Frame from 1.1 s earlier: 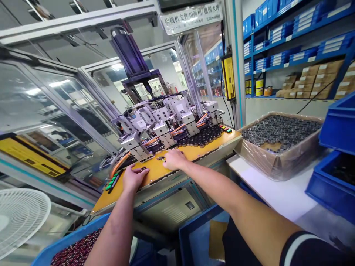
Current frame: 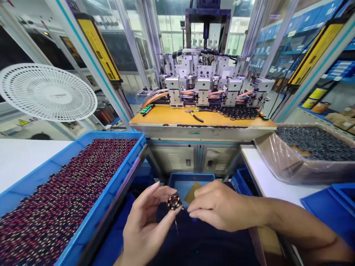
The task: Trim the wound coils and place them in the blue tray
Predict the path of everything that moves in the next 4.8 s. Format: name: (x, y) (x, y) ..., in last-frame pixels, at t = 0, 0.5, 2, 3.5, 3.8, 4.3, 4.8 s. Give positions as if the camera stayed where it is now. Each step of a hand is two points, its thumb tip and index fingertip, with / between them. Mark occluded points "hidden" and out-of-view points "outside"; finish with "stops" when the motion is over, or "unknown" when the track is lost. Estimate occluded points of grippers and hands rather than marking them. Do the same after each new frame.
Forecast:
copper-wound coil: (174, 202) (179, 206) (188, 220) (183, 228) (184, 230) (182, 235) (183, 234)
left hand: (174, 207)/(158, 183) (178, 214)/(165, 191) (188, 230)/(188, 214) (185, 241)/(184, 219) (188, 248)/(187, 218) (181, 257)/(186, 227) (182, 259)/(188, 231)
right hand: (190, 219)/(188, 224) (181, 212)/(189, 207) (193, 218)/(200, 218) (191, 220)/(193, 227) (191, 224)/(193, 231) (197, 226)/(192, 218) (191, 240)/(191, 232)

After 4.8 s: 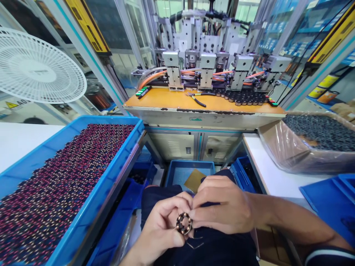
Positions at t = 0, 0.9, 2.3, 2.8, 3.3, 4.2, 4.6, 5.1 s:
copper-wound coil: (184, 223) (187, 205) hidden hidden (174, 202) (182, 198) (180, 194) (186, 190)
left hand: (183, 249)/(190, 220) (188, 223)/(185, 207) unknown
right hand: (193, 230)/(193, 222) (200, 208)/(197, 213) unknown

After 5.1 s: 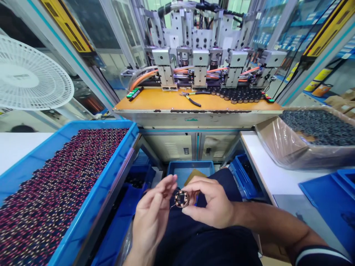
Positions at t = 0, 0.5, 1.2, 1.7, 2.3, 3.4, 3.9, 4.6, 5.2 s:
copper-wound coil: (181, 199) (183, 197) (184, 200) (186, 195) (165, 198) (165, 194) (172, 196) (172, 196) (170, 201)
green and black cutting pliers: (190, 98) (190, 98) (190, 98) (190, 98) (190, 98) (203, 196) (196, 211) (199, 204) (202, 215)
left hand: (161, 192)/(165, 189) (185, 204)/(181, 189) (182, 206)/(183, 198) (181, 210)/(186, 202) (161, 209)/(166, 203) (161, 203)/(164, 198) (169, 206)/(172, 200) (169, 208)/(172, 204) (166, 215)/(150, 212)
right hand: (182, 208)/(182, 197) (192, 203)/(188, 196) (192, 201)/(193, 207) (196, 214)/(193, 208) (186, 117)/(187, 111) (209, 205)/(192, 184) (205, 227)/(183, 202) (203, 221)/(195, 219) (211, 240)/(187, 208)

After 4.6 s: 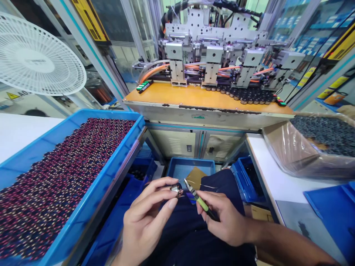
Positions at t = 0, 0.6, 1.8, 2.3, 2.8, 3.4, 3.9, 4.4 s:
copper-wound coil: (177, 190) (176, 195) (175, 195) (127, 213) outside hidden hidden hidden
green and black cutting pliers: (201, 202) (203, 212) (203, 202) (205, 101) (190, 88) (190, 91) (176, 96) (176, 96)
left hand: (173, 201)/(178, 197) (170, 208)/(156, 202) (168, 206)/(162, 198) (127, 216)/(135, 201) outside unknown
right hand: (205, 218)/(197, 215) (214, 237)/(193, 202) (207, 224)/(196, 218) (190, 115)/(184, 96) (175, 95)/(180, 87) (174, 93)/(179, 90) (257, 122)/(258, 114) outside/(351, 218)

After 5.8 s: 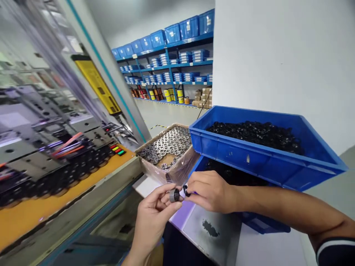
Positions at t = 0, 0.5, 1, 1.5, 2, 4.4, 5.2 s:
silver metal stator core: (174, 195) (164, 230) (164, 241) (163, 246) (164, 246) (135, 242) (143, 251)
black plastic end cap: (186, 191) (169, 230) (167, 243) (167, 246) (167, 247) (134, 247) hidden
left hand: (182, 202)/(175, 187) (175, 239)/(167, 218) (176, 252)/(168, 232) (177, 252)/(166, 234) (177, 254)/(167, 234) (145, 248)/(139, 230) (166, 245)/(166, 226)
right hand: (185, 196)/(188, 194) (171, 234)/(172, 237) (171, 239)/(167, 240) (171, 247)/(166, 241) (170, 250)/(167, 242) (223, 131)/(230, 142) outside/(144, 258)

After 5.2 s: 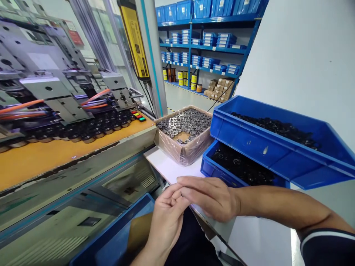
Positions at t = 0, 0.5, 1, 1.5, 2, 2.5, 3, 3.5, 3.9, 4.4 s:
silver metal stator core: (172, 196) (178, 201) (178, 204) (177, 206) (182, 202) (182, 201) (183, 200) (180, 201) (181, 211) hidden
black plastic end cap: hidden (184, 199) (184, 203) (184, 207) (184, 196) (183, 195) (184, 196) (182, 197) (181, 207) hidden
left hand: (193, 195)/(188, 184) (189, 205)/(182, 188) (188, 211)/(184, 192) (187, 213)/(184, 194) (187, 207)/(178, 190) (188, 206)/(178, 196) (180, 205)/(182, 194) (185, 205)/(182, 195) (187, 218)/(187, 195) (31, 140)/(19, 149)
right hand: (197, 207)/(182, 196) (191, 199)/(181, 196) (192, 203)/(183, 198) (192, 210)/(182, 201) (189, 205)/(184, 195) (191, 205)/(186, 202) (187, 204)/(185, 197) (187, 206)/(180, 199) (185, 217)/(177, 210) (219, 167)/(219, 170)

